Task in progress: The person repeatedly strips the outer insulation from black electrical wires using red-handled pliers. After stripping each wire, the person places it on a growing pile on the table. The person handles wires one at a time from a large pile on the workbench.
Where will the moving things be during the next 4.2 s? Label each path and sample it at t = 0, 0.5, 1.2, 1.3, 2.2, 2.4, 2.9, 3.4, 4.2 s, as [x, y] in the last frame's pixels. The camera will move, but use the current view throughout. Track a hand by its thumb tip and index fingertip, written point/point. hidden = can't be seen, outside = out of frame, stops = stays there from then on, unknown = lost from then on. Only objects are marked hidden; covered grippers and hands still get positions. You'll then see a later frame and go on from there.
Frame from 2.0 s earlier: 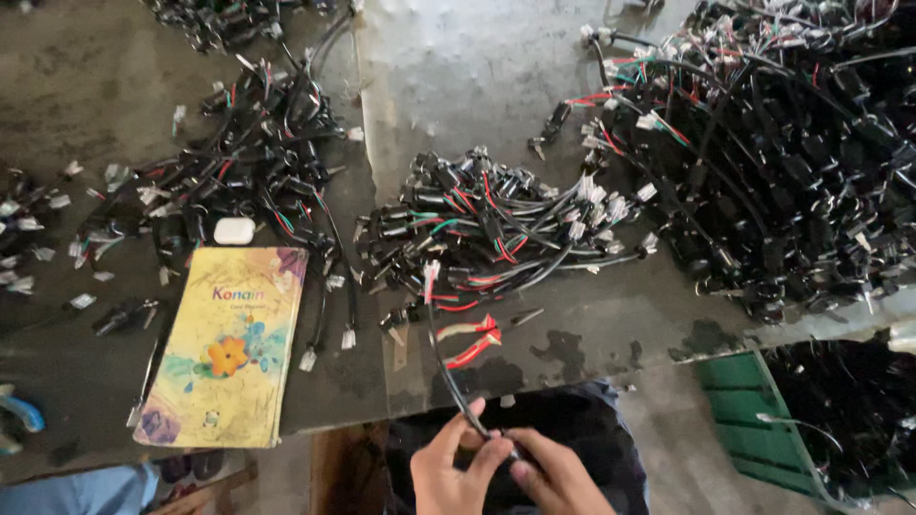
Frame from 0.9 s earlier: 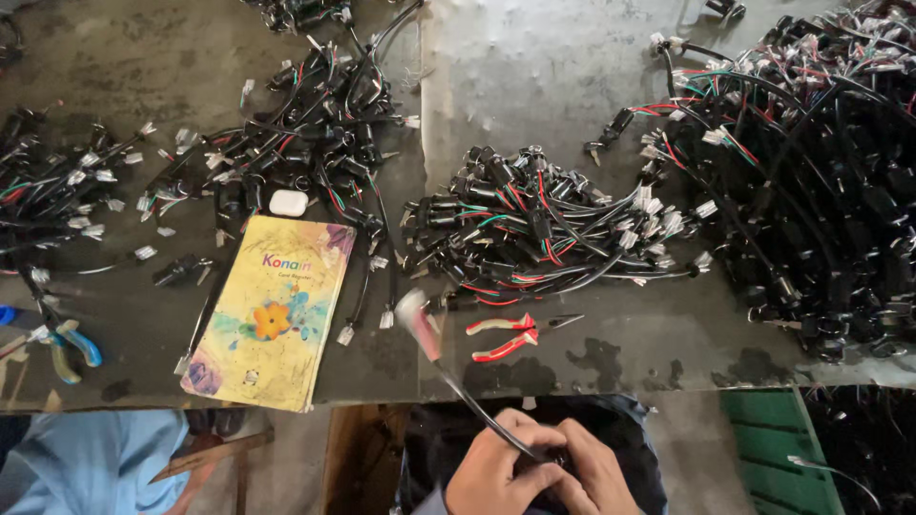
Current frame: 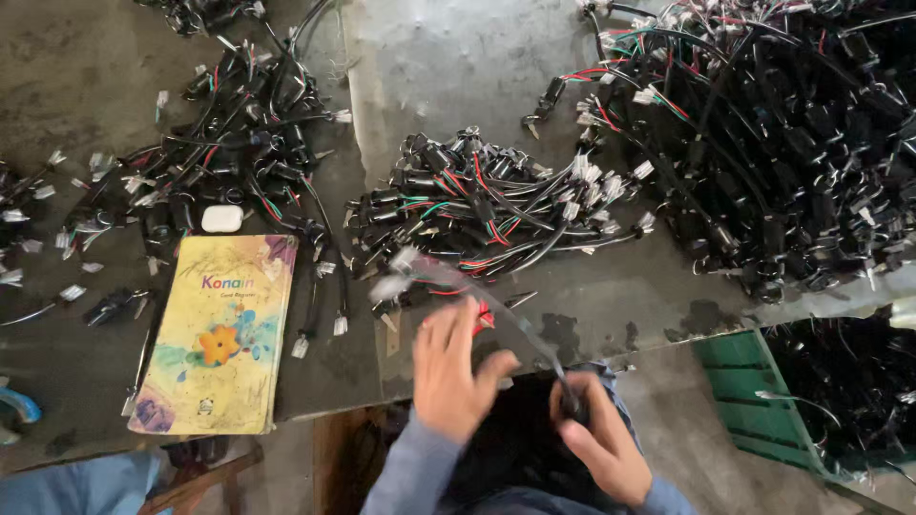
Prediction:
red-handled pliers: [484, 312] [521, 441] [509, 426] [508, 427] [518, 448] [512, 435] [501, 364] [511, 301] [511, 301]
black wire with key switch: [527, 335] [521, 377] [486, 356] [486, 355] [466, 442] [471, 403] hidden hidden hidden
left hand: [505, 365]/[470, 320] [531, 459]/[526, 431] [512, 441]/[497, 426] [515, 446]/[500, 429] [525, 446]/[520, 427] [522, 448]/[515, 426] [513, 379]/[493, 351] [498, 231]/[497, 213] [525, 440]/[531, 421]
right hand: [561, 422]/[554, 397] [563, 443]/[544, 397] [536, 419]/[531, 390] [530, 426]/[521, 397] [551, 494]/[547, 461] [541, 445]/[550, 415] [724, 336]/[792, 317] [519, 460]/[522, 445] [551, 411]/[538, 416]

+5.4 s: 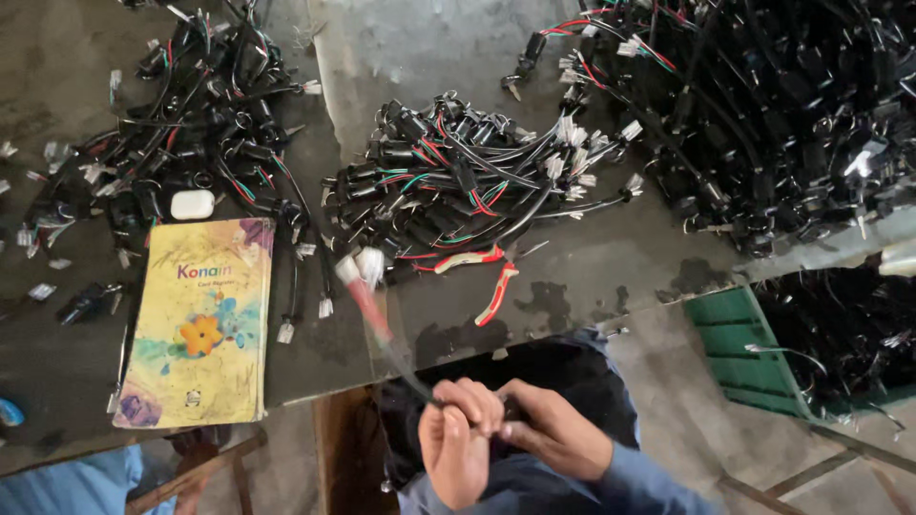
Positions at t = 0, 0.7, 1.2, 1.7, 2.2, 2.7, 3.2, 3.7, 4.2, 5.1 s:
red-handled pliers: [495, 270] [495, 270] [495, 270] [495, 270] [495, 270] [495, 270] [495, 270] [481, 404] [515, 400] [510, 406]
black wire with key switch: [426, 393] [453, 368] [444, 366] [443, 370] [447, 370] [443, 381] [539, 310] [521, 332] [479, 344] [484, 326]
left hand: [443, 412]/[467, 418] [495, 394]/[479, 364] [511, 409]/[484, 371] [499, 406]/[482, 378] [507, 411]/[478, 370] [514, 429]/[517, 404] [532, 354]/[487, 279] [498, 425]/[494, 407] [528, 413]/[518, 395] [515, 428]/[503, 408]
right hand: [491, 440]/[489, 415] [508, 411]/[504, 381] [510, 413]/[506, 383] [510, 420]/[505, 388] [513, 419]/[506, 386] [519, 425]/[521, 405] [580, 398]/[565, 382] [550, 411]/[547, 381] [538, 410]/[522, 368] [537, 394]/[529, 366]

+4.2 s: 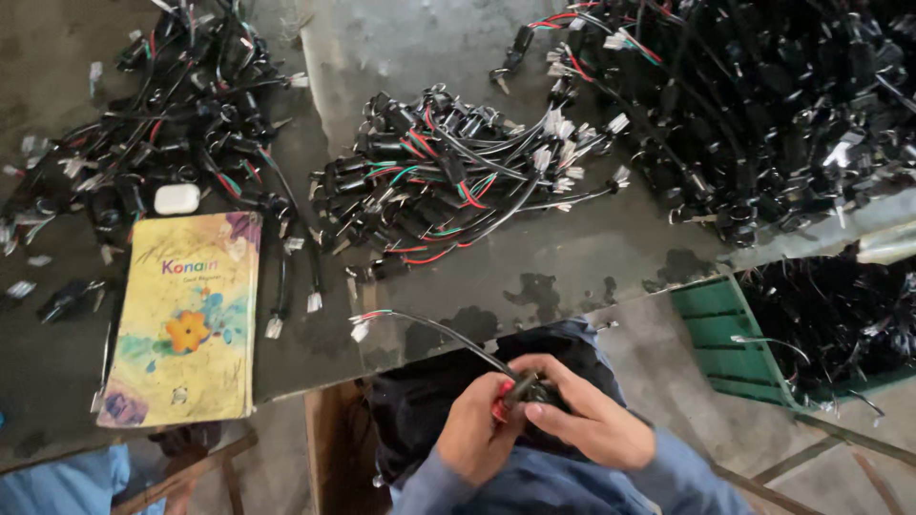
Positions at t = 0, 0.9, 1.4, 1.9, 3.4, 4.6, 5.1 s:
red-handled pliers: [505, 401] [501, 407] [503, 411] [509, 417] [478, 274] stops
black wire with key switch: [469, 345] [475, 327] [476, 339] [461, 400] hidden hidden hidden
black wire with key switch: hidden hidden hidden hidden hidden [435, 387] [447, 354]
left hand: [519, 413]/[509, 395] [506, 430]/[495, 409] [514, 431]/[497, 411] [514, 422]/[511, 390] [479, 241]/[468, 229] [418, 408]/[450, 414] [473, 388]/[460, 358]
right hand: [529, 410]/[513, 369] [527, 395]/[519, 367] [532, 397]/[529, 360] [543, 457]/[537, 425] [503, 404]/[506, 383] [487, 424]/[483, 409] [501, 411]/[493, 387]

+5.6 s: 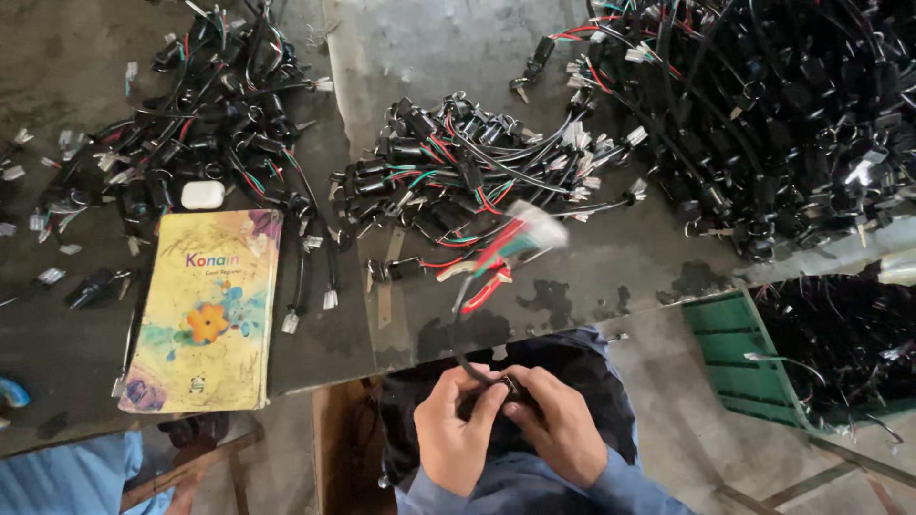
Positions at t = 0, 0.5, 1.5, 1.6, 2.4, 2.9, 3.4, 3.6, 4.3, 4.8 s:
red-handled pliers: [494, 273] [494, 273] [500, 270] [504, 287] [504, 406] [507, 405] [513, 409] [520, 409] [523, 282] [529, 264]
black wire with key switch: [462, 359] [450, 356] [558, 270] [564, 277] [493, 338] [480, 325] [480, 358] [473, 391] hidden hidden
left hand: [495, 386]/[484, 368] [513, 405]/[504, 365] [523, 308]/[494, 257] [514, 307]/[492, 274] [519, 431]/[512, 404] [514, 418]/[498, 409] [525, 409]/[519, 381] [529, 414]/[526, 387] [531, 293]/[518, 253] [511, 265]/[516, 247]
right hand: [510, 409]/[508, 371] [515, 406]/[521, 377] [564, 357]/[576, 323] [564, 351]/[568, 328] [539, 396]/[529, 357] [542, 389]/[535, 355] [549, 432]/[551, 403] [560, 456]/[549, 422] [593, 348]/[618, 324] [566, 376]/[569, 352]

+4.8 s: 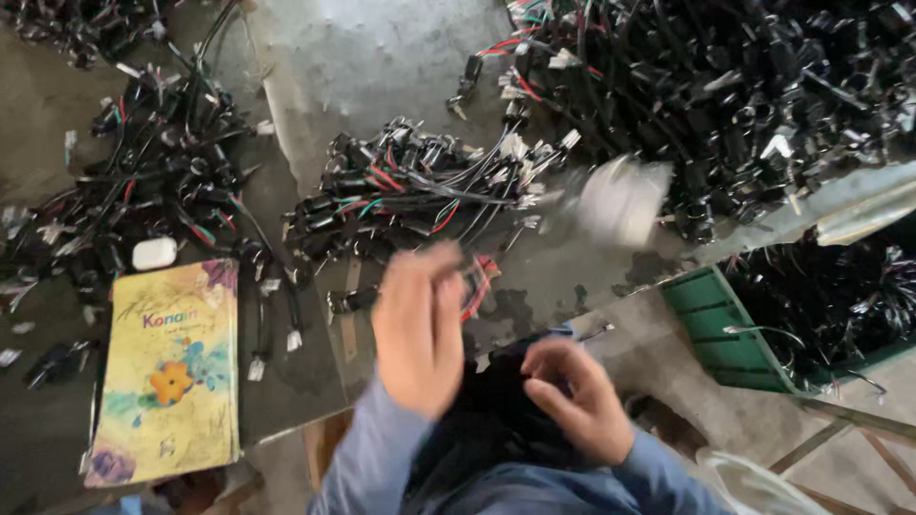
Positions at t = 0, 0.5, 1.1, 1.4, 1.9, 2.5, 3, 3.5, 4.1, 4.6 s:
black wire with key switch: [501, 236] [526, 393] [444, 386] [423, 430] [448, 428] [427, 390] [415, 389] [416, 386] [425, 377] [418, 390]
left hand: [444, 290]/[447, 272] [498, 421]/[503, 415] [442, 409]/[476, 419] [425, 445]/[461, 444] [437, 448]/[463, 454] [461, 415]/[432, 379] [467, 423]/[450, 393] [464, 431]/[448, 395] [470, 432]/[457, 407] [485, 417]/[489, 402]
right hand: [529, 387]/[528, 362] [514, 409]/[499, 419] [481, 465]/[473, 436] [488, 445]/[482, 429] [503, 463]/[483, 442] [497, 441]/[490, 420] [489, 447]/[483, 408] [488, 444]/[481, 418] [481, 446]/[467, 417] [494, 430]/[503, 412]

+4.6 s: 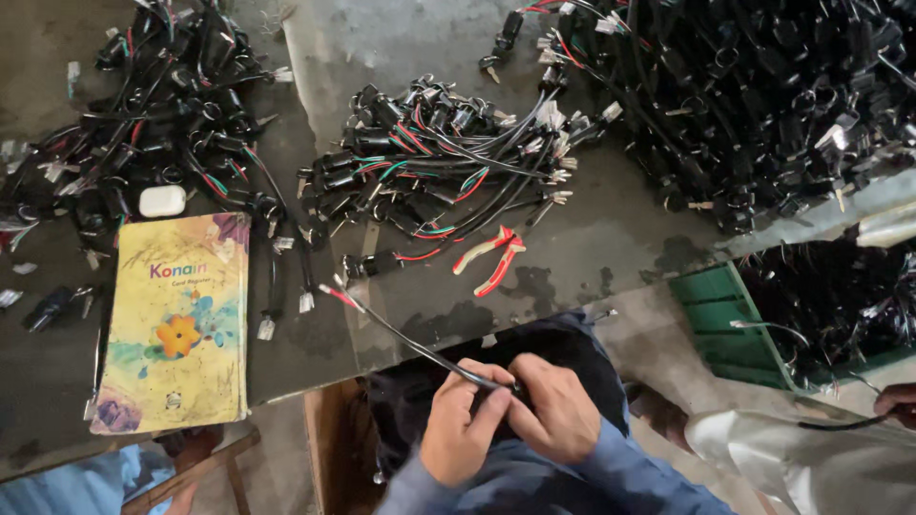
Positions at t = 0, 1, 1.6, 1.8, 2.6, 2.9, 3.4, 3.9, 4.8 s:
red-handled pliers: [502, 249] [497, 317] [506, 390] [497, 402] [503, 398] [509, 407] [486, 392] [496, 245] [496, 245]
black wire with key switch: [432, 356] [540, 280] [482, 324] [470, 324] [471, 329] [452, 395] [523, 281] hidden hidden
left hand: [501, 389]/[506, 375] [504, 331]/[488, 323] [517, 411]/[511, 395] [504, 409]/[490, 396] [523, 406]/[509, 397] [519, 407]/[516, 383] [491, 397]/[484, 385] [458, 161]/[465, 134] [522, 393]/[522, 388]
right hand: [508, 403]/[517, 385] [557, 368]/[555, 348] [534, 388]/[522, 343] [527, 388]/[519, 355] [522, 389]/[530, 363] [556, 458]/[538, 420] [586, 366]/[575, 341] [505, 406]/[509, 379] [554, 319]/[531, 329]

